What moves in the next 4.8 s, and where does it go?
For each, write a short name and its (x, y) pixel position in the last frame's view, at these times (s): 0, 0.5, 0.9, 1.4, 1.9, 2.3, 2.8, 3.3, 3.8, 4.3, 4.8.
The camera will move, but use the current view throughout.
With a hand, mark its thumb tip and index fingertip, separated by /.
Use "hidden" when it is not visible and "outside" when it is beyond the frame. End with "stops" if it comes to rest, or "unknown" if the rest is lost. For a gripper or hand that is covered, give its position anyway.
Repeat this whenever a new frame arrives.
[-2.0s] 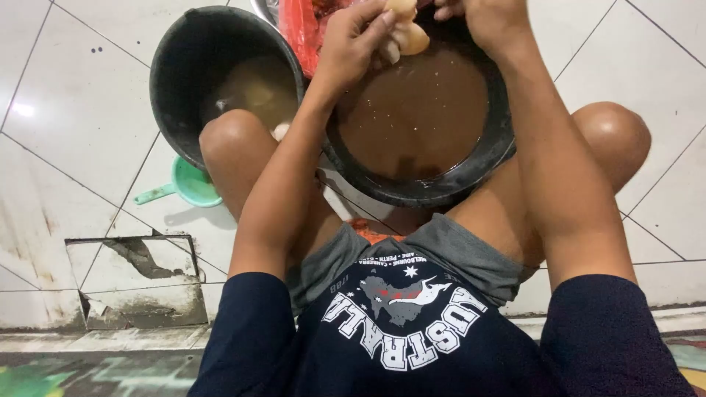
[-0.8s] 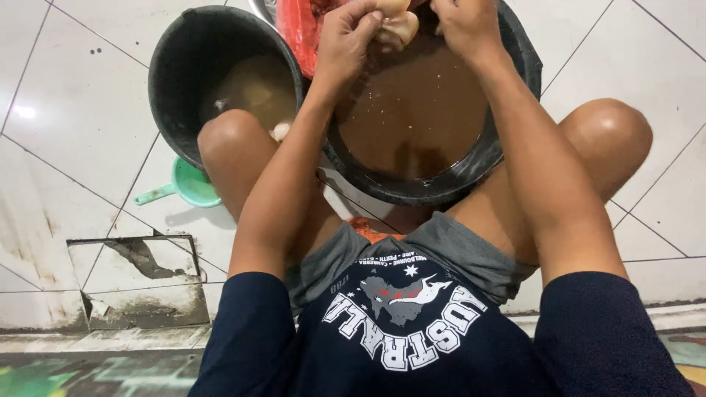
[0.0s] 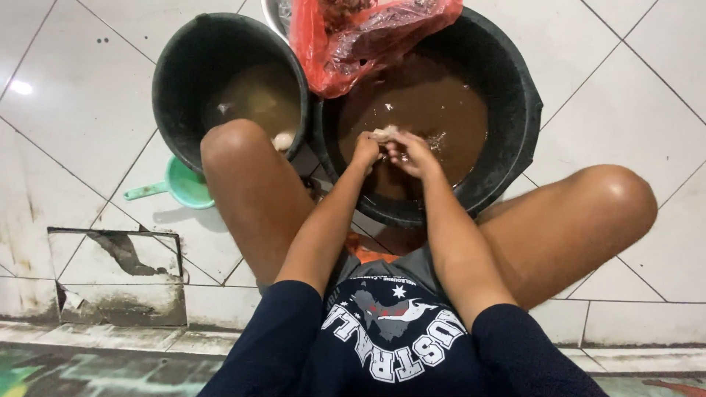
pale squid piece: (384, 137) (389, 139) (392, 135) (408, 122) (411, 90) (429, 63) (425, 47) (428, 37) (432, 46) (428, 55) (425, 61)
left hand: (373, 142)/(382, 137) (381, 139)/(385, 140) (384, 141)/(389, 141) (398, 122)/(400, 125) (404, 78)/(408, 85) (428, 32)/(428, 34) outside/(418, 9) outside/(426, 1) (436, 19)/(434, 35) (430, 22)/(421, 49) (431, 20)/(433, 43)
right hand: (397, 137)/(393, 140) (398, 141)/(395, 137) (398, 142)/(394, 135) (424, 131)/(421, 122) (419, 87)/(419, 89) (441, 45)/(435, 42) (444, 33)/(439, 23) (431, 19)/(430, 2) (452, 24)/(454, 18) (457, 28)/(447, 19) (439, 51)/(442, 16)

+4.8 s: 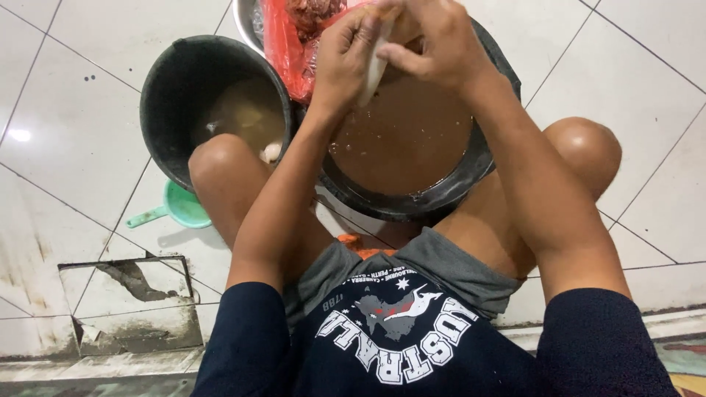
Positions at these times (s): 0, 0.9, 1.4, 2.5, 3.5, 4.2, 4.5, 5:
pale squid piece: (378, 53) (380, 42) (386, 43) (391, 45) (386, 38) (390, 34) (391, 43) (380, 59)
left hand: (375, 13)/(382, 36) (378, 14)/(387, 10) (381, 19)/(389, 13) (378, 28)/(378, 37) (372, 23)/(390, 32) (369, 18)/(379, 21) (383, 25)/(375, 16) (382, 33)/(377, 1)
right hand: (391, 42)/(388, 9) outside/(397, 33) (395, 10)/(401, 8) (422, 17)/(424, 28) (384, 14)/(400, 24) (404, 10)/(417, 24) (402, 12)/(418, 29) unknown

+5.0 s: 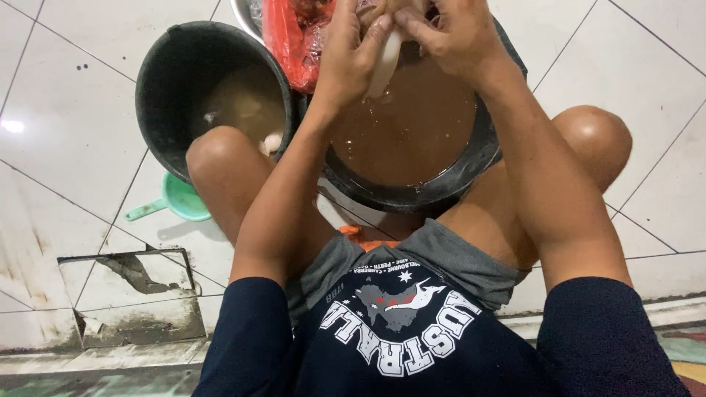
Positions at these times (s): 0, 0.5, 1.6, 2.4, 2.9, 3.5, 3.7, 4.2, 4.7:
pale squid piece: (387, 46) (390, 43) (388, 40) (376, 43) (386, 49) (381, 23) (376, 22) (379, 33) (390, 37)
left hand: (390, 18)/outside (395, 22)/outside (387, 18)/outside (373, 6)/(361, 7) (386, 18)/outside (401, 22)/outside (404, 23)/outside (392, 37)/(387, 11) (378, 18)/(391, 10)

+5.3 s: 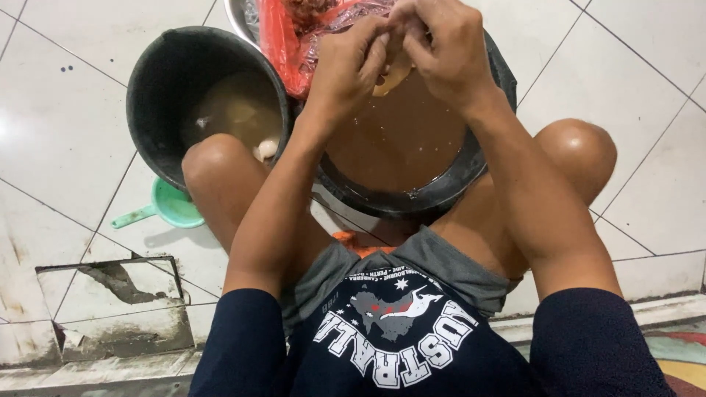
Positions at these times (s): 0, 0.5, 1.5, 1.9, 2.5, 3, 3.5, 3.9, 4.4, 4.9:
pale squid piece: (394, 61) (391, 60) (406, 79) (421, 88) (417, 69) (416, 46) (394, 45) (403, 42) (413, 36) (417, 27)
left hand: (382, 33)/(396, 33) (397, 33)/(384, 45) (378, 67)/(407, 51) (423, 60)/(418, 76) (406, 36)/(390, 59) (385, 15)/(380, 28) (380, 30)/(383, 25) (388, 38)/(411, 17) (393, 28)/(410, 28) (409, 22)/(413, 14)
right hand: (417, 25)/(397, 23) (396, 44)/(395, 29) (407, 67)/(409, 48) (423, 70)/(430, 50) (432, 49)/(438, 31) (424, 31)/(434, 8) (412, 25)/(414, 15) (424, 21)/(424, 16) (434, 12)/(434, 7) outside

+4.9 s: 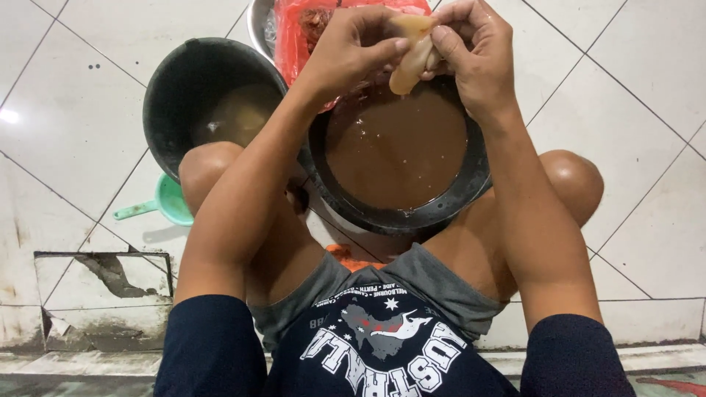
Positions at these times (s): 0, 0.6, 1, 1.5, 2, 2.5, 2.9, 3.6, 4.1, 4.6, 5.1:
pale squid piece: (414, 51) (405, 64) (369, 121) (381, 158) (380, 155) (379, 138) (387, 124) (391, 72) (394, 36) (389, 32) (388, 37)
left hand: (405, 45)/(410, 39) (382, 76)/(389, 74) (372, 122)/(377, 125) (381, 167)/(378, 150) (381, 156)/(375, 150) (378, 138)/(376, 141) (387, 119)/(383, 122) (386, 46)/(381, 76) (392, 12)/(398, 48) (386, 9)/(398, 36) (390, 22)/(396, 32)
right hand: (435, 28)/(436, 25) (425, 48)/(419, 40) (379, 109)/(375, 109) (386, 155)/(390, 158) (382, 154)/(381, 146) (378, 130)/(378, 130) (382, 106)/(383, 111) (409, 32)/(409, 33) (406, 18)/(405, 18) (394, 29)/(401, 19) (393, 24)/(401, 21)

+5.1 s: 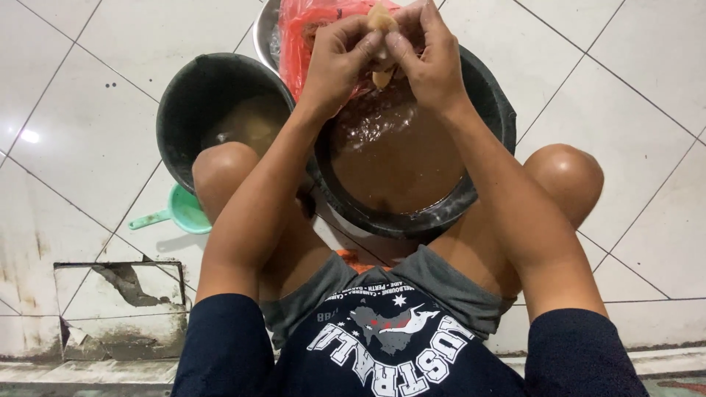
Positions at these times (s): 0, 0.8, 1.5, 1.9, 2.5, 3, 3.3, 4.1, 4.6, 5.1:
pale squid piece: (382, 44) (386, 44) (385, 42) (388, 43) (392, 58) (392, 67) (400, 52) (416, 42) (410, 39) (406, 60)
left hand: (383, 30)/(389, 39) (381, 27)/(384, 46) (373, 24)/(379, 45) (376, 23)/(378, 46) (389, 30)/(399, 43) (391, 32)/(389, 52) (405, 42)/(401, 40) (402, 37)/(415, 34) (417, 56)/(411, 36) (408, 46)/(399, 69)
right hand: (386, 31)/(393, 29) (391, 35)/(393, 30) (387, 38)/(389, 29) (388, 46)/(391, 31) (415, 26)/(401, 29) (403, 36)/(406, 36) (413, 23)/(419, 34) (445, 4)/(447, 14) (433, 8)/(442, 20) (433, 10)/(442, 34)

